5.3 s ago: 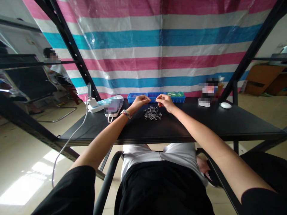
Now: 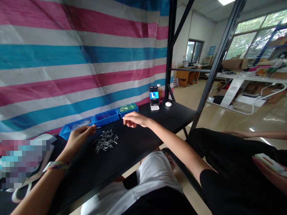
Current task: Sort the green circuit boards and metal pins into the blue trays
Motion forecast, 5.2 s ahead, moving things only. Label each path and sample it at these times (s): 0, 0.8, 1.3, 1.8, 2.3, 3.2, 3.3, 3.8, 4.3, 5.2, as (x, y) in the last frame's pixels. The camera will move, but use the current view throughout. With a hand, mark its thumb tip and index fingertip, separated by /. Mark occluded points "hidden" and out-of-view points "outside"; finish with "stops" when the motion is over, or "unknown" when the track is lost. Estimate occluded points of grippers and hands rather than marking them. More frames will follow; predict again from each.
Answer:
small metal pin: (98, 127) (104, 128) (105, 129) (105, 129) (105, 127) hidden hidden hidden hidden hidden
left hand: (98, 127)/(94, 132) (101, 126)/(101, 131) (102, 126)/(102, 132) (101, 126)/(100, 137) (101, 130)/(100, 133) (99, 139)/(99, 139) (98, 138)/(98, 138) (99, 133)/(96, 132) (100, 132)/(97, 131) (97, 130)/(95, 131)
right hand: (122, 119)/(126, 124) (103, 127)/(109, 130) (105, 127)/(109, 132) (108, 128)/(110, 127) (108, 127)/(111, 124) (111, 122)/(110, 124) (109, 124)/(108, 127) (103, 130)/(104, 131) (103, 128)/(103, 128) (103, 124)/(105, 127)

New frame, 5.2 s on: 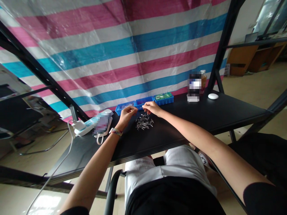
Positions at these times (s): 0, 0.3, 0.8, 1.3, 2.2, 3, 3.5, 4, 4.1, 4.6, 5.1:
small metal pin: (140, 109) (140, 108) (140, 109) (145, 101) hidden hidden hidden hidden hidden hidden hidden
small metal pin: hidden hidden hidden hidden hidden (140, 110) (140, 110) (139, 109) (139, 110) (140, 110) (146, 103)
left hand: (138, 110)/(137, 111) (138, 109)/(137, 112) (139, 110)/(137, 112) (137, 112)/(137, 114) (137, 117)/(138, 116) (137, 109)/(135, 110) (137, 109)/(136, 110) (137, 109)/(135, 112) (137, 110)/(135, 112) (137, 111)/(136, 112) (138, 118)/(141, 116)
right hand: (142, 106)/(144, 109) (142, 107)/(143, 107) (142, 108)/(143, 107) (147, 101)/(146, 102) (148, 107)/(145, 109) (142, 106)/(143, 109) (140, 108)/(143, 109) (140, 109)/(142, 108) (140, 109)/(142, 108) (142, 109)/(143, 108) (149, 103)/(146, 104)

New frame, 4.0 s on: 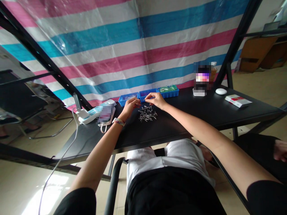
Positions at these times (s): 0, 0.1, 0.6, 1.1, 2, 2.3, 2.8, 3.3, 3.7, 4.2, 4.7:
small metal pin: (143, 101) (143, 102) (144, 102) (150, 95) hidden hidden hidden hidden hidden hidden hidden
small metal pin: hidden hidden hidden hidden (143, 106) (141, 99) (143, 102) stops
left hand: (140, 101)/(139, 103) (140, 101)/(139, 103) (141, 103)/(140, 103) (141, 110)/(144, 108) (141, 108)/(142, 107) (139, 101)/(142, 101) (144, 103)/(143, 101) (143, 101)/(139, 101) (143, 101)/(139, 100) (140, 98)/(139, 103) (141, 102)/(140, 103)
right hand: (144, 100)/(146, 100) (144, 101)/(146, 100) (145, 101)/(147, 100) (154, 95)/(150, 96) (151, 100)/(148, 103) (149, 101)/(147, 103) (146, 102)/(142, 103) (144, 102)/(145, 103) (144, 100)/(146, 102) stops

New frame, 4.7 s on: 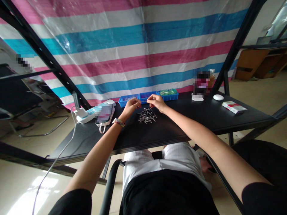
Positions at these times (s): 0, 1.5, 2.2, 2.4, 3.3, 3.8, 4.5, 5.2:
left hand: (141, 103)/(140, 104) (145, 106)/(143, 106) (144, 105)/(143, 104) (144, 105)/(142, 102) (139, 103)/(139, 105) (140, 103)/(138, 104) (143, 109)/(146, 108) (139, 108)/(141, 107)
right hand: (145, 100)/(149, 100) (143, 103)/(145, 106) (143, 103)/(145, 105) (143, 104)/(145, 105) (144, 102)/(146, 102) (144, 104)/(147, 103) (156, 94)/(155, 94) (151, 102)/(147, 103)

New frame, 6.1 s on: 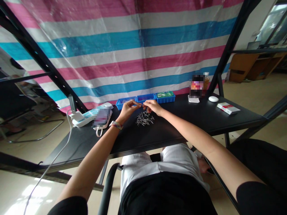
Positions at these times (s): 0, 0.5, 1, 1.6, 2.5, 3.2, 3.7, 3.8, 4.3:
left hand: (141, 106)/(139, 106) (138, 102)/(137, 108) (141, 104)/(138, 107) (141, 106)/(139, 107) (141, 114)/(141, 114) (140, 114)/(140, 114) (141, 108)/(139, 108) (141, 108)/(139, 108) (141, 106)/(138, 106)
right hand: (141, 103)/(143, 106) (143, 103)/(144, 103) (144, 103)/(145, 103) (146, 102)/(147, 102) (154, 100)/(151, 100) (150, 103)/(148, 104) (145, 103)/(146, 106) stops

